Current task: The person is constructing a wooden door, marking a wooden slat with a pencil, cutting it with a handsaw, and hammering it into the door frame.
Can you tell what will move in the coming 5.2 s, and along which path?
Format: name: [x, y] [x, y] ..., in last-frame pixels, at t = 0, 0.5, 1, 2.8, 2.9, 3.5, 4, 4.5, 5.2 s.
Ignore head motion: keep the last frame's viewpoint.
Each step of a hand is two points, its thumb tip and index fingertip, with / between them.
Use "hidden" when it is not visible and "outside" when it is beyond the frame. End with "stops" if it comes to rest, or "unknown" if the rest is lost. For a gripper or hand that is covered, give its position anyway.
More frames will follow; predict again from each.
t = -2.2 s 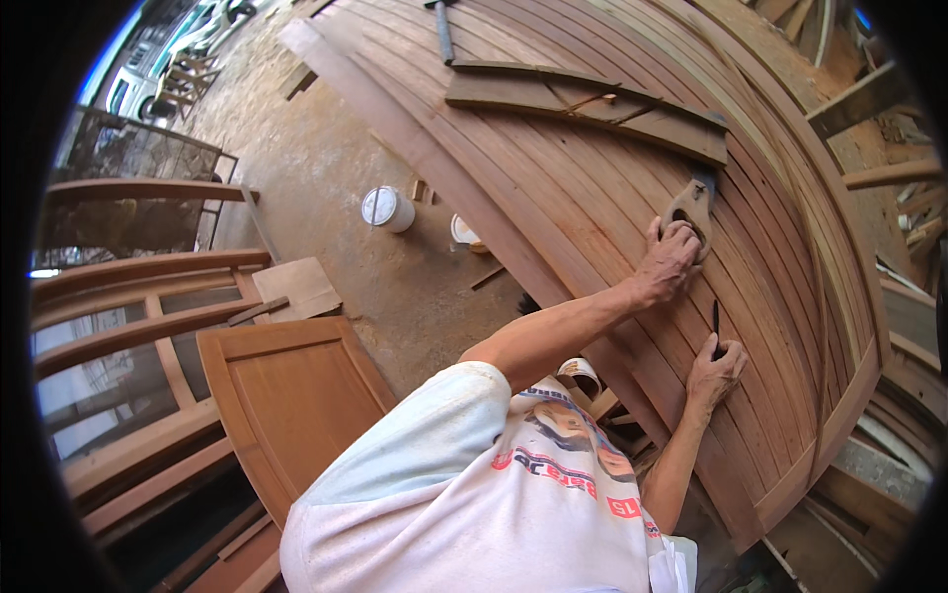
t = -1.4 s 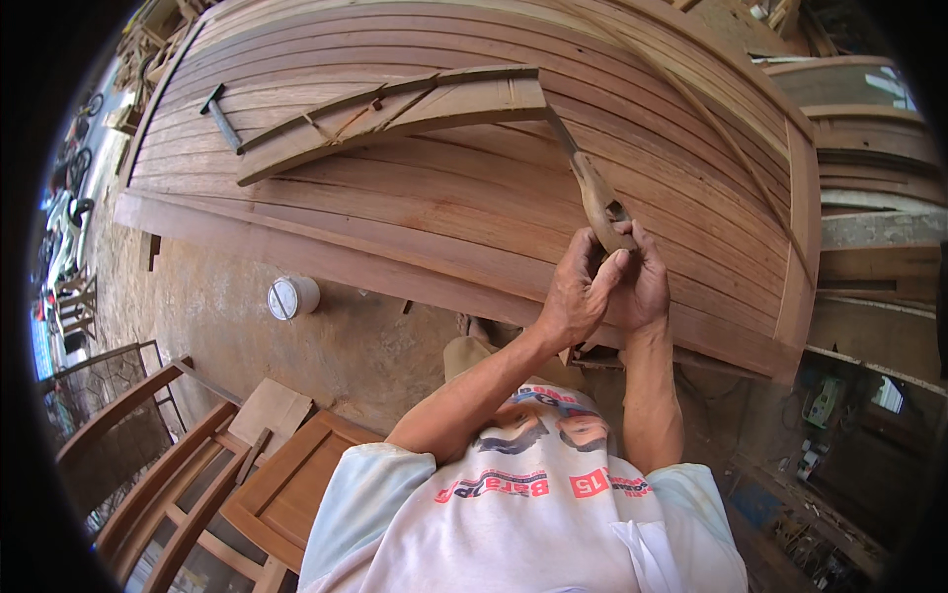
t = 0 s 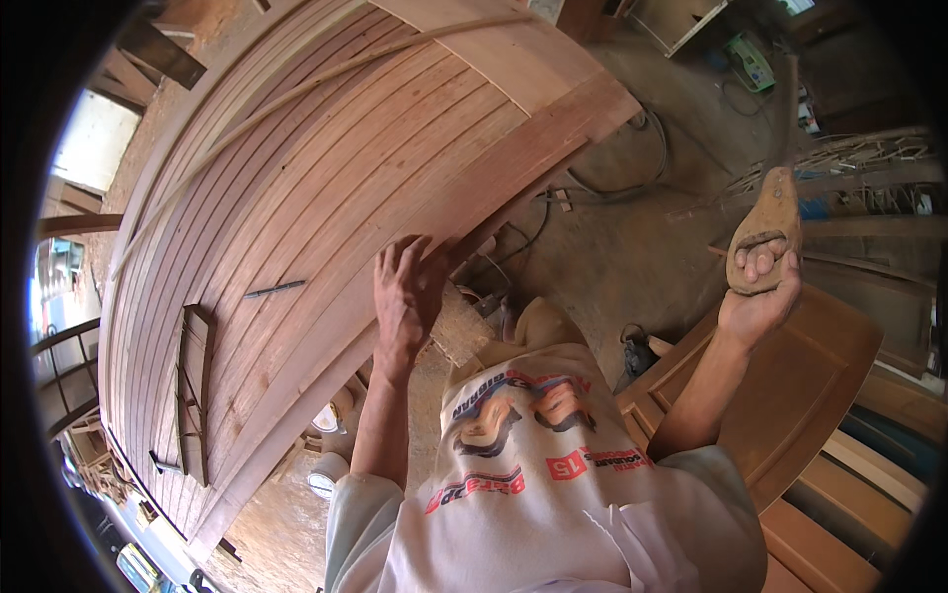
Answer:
handsaw with wooden handle: [779, 181] [775, 147] [765, 124] [668, 78] [668, 77] [680, 103] [674, 119] [675, 132] [674, 134]
long thin reddish wooden slat: [378, 316] [355, 317] [364, 301] [388, 335] [393, 332] [403, 285] [368, 265] [357, 269] [358, 269]
left hand: [438, 267]/[425, 242] [467, 233]/[457, 224] [549, 161]/[548, 145] [570, 141]/[553, 120] [578, 134]/[559, 110] [619, 102]/[609, 96] [610, 86]/[591, 92] stops
right hand: [792, 259]/[773, 252] [799, 197]/[786, 206] [792, 174]/[785, 180] [702, 96]/[700, 110] [705, 97]/[702, 111] [724, 139]/[717, 150] [706, 156]/[705, 163] [706, 171]/[696, 153] [700, 171]/[694, 150]

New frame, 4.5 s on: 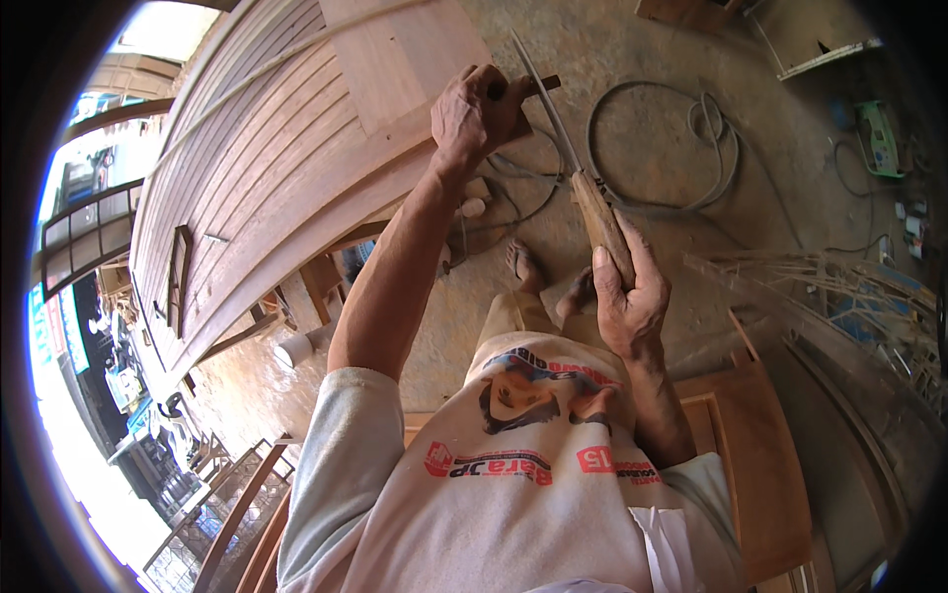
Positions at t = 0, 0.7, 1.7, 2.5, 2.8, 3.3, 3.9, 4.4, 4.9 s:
handsaw with wooden handle: [579, 175] [579, 177] [562, 130] [559, 125] [569, 152] [551, 111] [587, 201] [577, 175] [557, 133]
left hand: [528, 85]/[501, 92] [533, 86]/[501, 93] [522, 80]/[502, 89] [522, 102]/[515, 83] [519, 102]/[515, 82] [517, 104]/[515, 87] [514, 101]/[507, 83] [521, 93]/[510, 87] [513, 104]/[511, 87]
right hand: [599, 253]/[614, 215] [594, 247]/[610, 210] [576, 192]/[590, 164] [576, 191]/[592, 158] [585, 219]/[601, 187] [574, 186]/[585, 158] [589, 260]/[601, 230] [588, 252]/[602, 219] [573, 199]/[586, 165]

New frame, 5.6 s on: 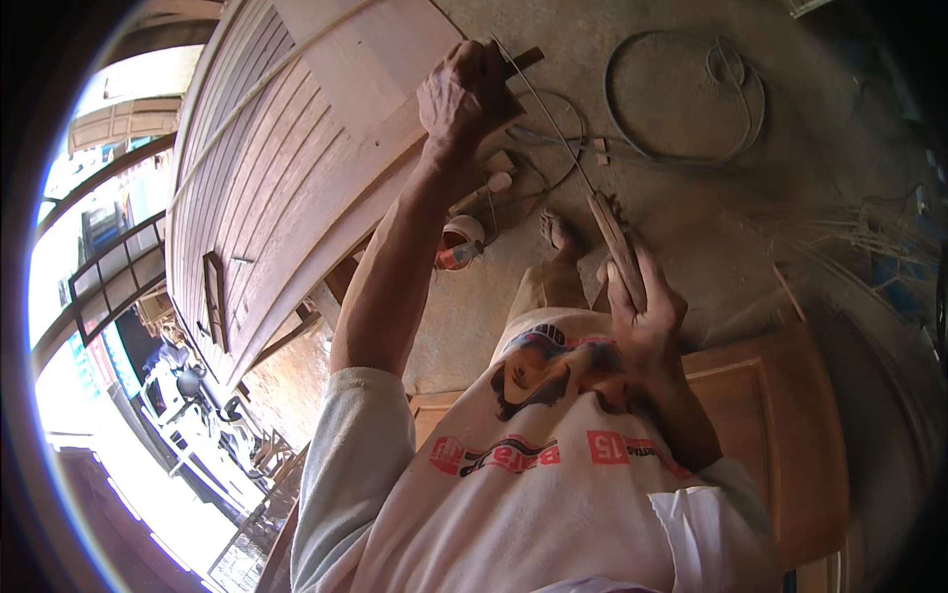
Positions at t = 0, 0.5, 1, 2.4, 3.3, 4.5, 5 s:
handsaw with wooden handle: [594, 194] [573, 164] [520, 78] [592, 178] [448, 187] [272, 172] [272, 172]
long thin reddish wooden slat: [333, 227] [331, 229] [325, 230] [327, 231] [276, 341] [249, 353] [243, 348]
left hand: [501, 77]/[484, 71] [490, 57]/[475, 65] [507, 67]/[484, 64] [497, 78]/[489, 67] [498, 319]/[496, 319] [406, 389]/[416, 387] [316, 377]/[321, 373]
right hand: [602, 253]/[613, 222] [595, 235]/[612, 196] [556, 169]/[568, 131] [614, 240]/[623, 211] [532, 226]/[506, 177] [297, 268]/[285, 260] [289, 288]/[274, 290]

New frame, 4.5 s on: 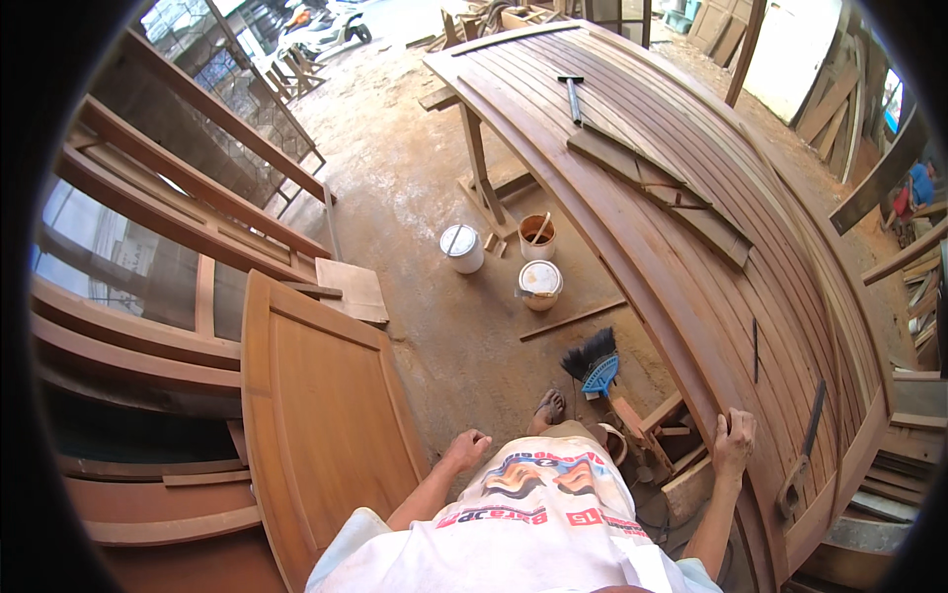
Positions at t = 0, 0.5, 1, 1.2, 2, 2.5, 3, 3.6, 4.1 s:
long thin reddish wooden slat: [652, 289] [606, 213] [549, 186] [559, 169] [584, 91] [581, 82] [583, 113] [551, 118] [493, 84]
wooden miter box: [664, 190] [664, 190] [664, 190] [664, 190] [665, 227] [657, 210] [631, 232] [626, 277] [626, 248]
left hand: [489, 439]/[483, 441] [521, 315]/[518, 314] [569, 247]/[587, 222] [577, 237]/[592, 220] [587, 144]/[593, 136] [566, 118]/[571, 113] [539, 119]/[545, 114] [525, 130]/[541, 127] [517, 133]/[528, 133]
right hand: [723, 420]/[734, 408] [712, 406]/[722, 395] [643, 337]/[651, 320] [634, 301]/[643, 281] [694, 244]/[713, 242] [623, 170]/[641, 175] [597, 183]/[624, 196] [697, 331]/[699, 340] [637, 275]/[668, 276]

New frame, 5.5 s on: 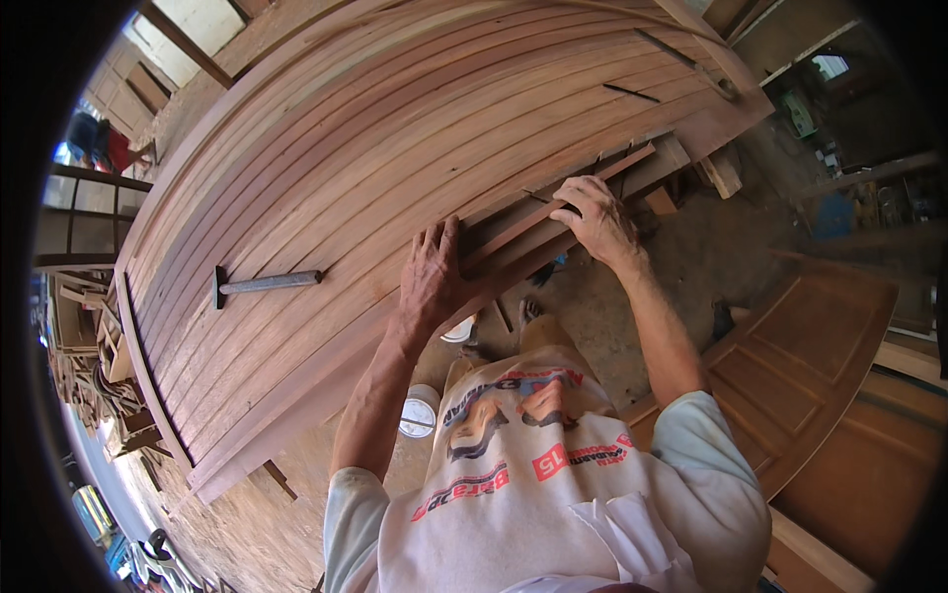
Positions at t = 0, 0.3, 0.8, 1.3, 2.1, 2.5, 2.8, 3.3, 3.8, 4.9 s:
handsaw with wooden handle: [696, 67] [696, 67] [696, 67] [696, 67] [696, 67] [696, 67] [696, 67] [696, 67] [699, 68] [712, 110]
long thin reddish wooden slat: [378, 323] [390, 303] [388, 297] [411, 290] [425, 285] [413, 294] [411, 291] [433, 277] [480, 230] [351, 365]
wooden miter box: [570, 211] [593, 195] [592, 190] [587, 193] [614, 183] stops
left hand: [482, 277]/[453, 215] [495, 258]/[467, 194] [421, 295]/[415, 271] [487, 242]/[461, 205] [495, 243]/[477, 215] [500, 243]/[482, 217] [500, 245]/[481, 218] [596, 188]/[581, 157] [591, 193]/[580, 171] [590, 190]/[588, 171]
right hand: [556, 216]/[559, 195] [547, 209]/[553, 190] [547, 198]/[558, 175] [641, 172]/[664, 161] [625, 153]/[624, 146] [616, 196]/[620, 195] [621, 162]/[626, 154] [616, 166]/[623, 157] [711, 91]/[722, 77] [724, 151]/[715, 158]

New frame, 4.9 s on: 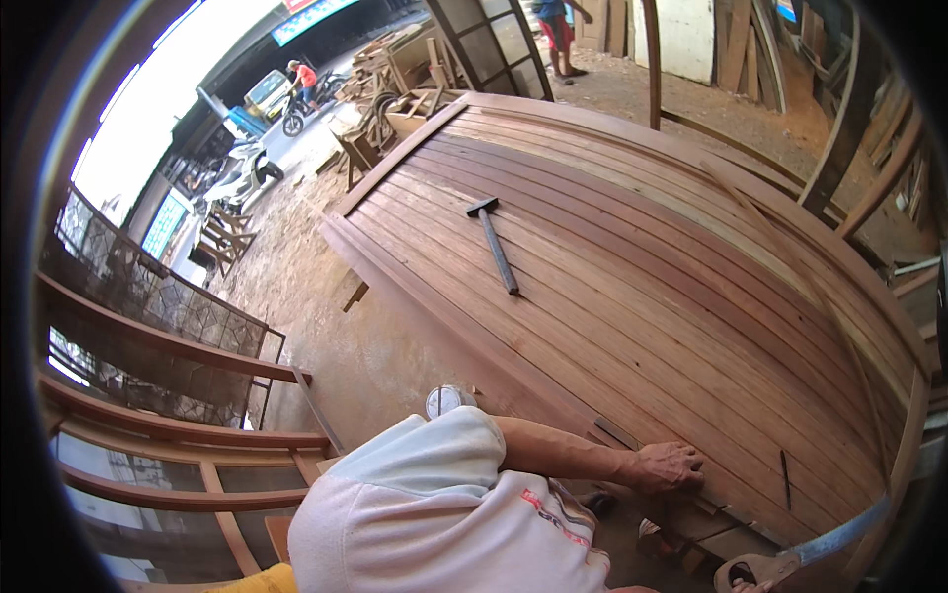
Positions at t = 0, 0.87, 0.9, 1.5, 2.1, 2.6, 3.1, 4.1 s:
handsaw with wooden handle: [792, 559] [788, 528] [787, 530] [761, 580] [760, 578] [762, 565] [762, 579] [759, 571]
long thin reddish wooden slat: [459, 341] [451, 333] [451, 334] [540, 377] [501, 356] [494, 357] [544, 372] [535, 371]
right hand: [755, 591]/[747, 587] [759, 525]/[763, 517] [758, 525]/[762, 516] [732, 566]/[724, 560] [732, 564]/[723, 556] [733, 554]/[725, 548] [731, 557]/[726, 552] [730, 551]/[720, 545]

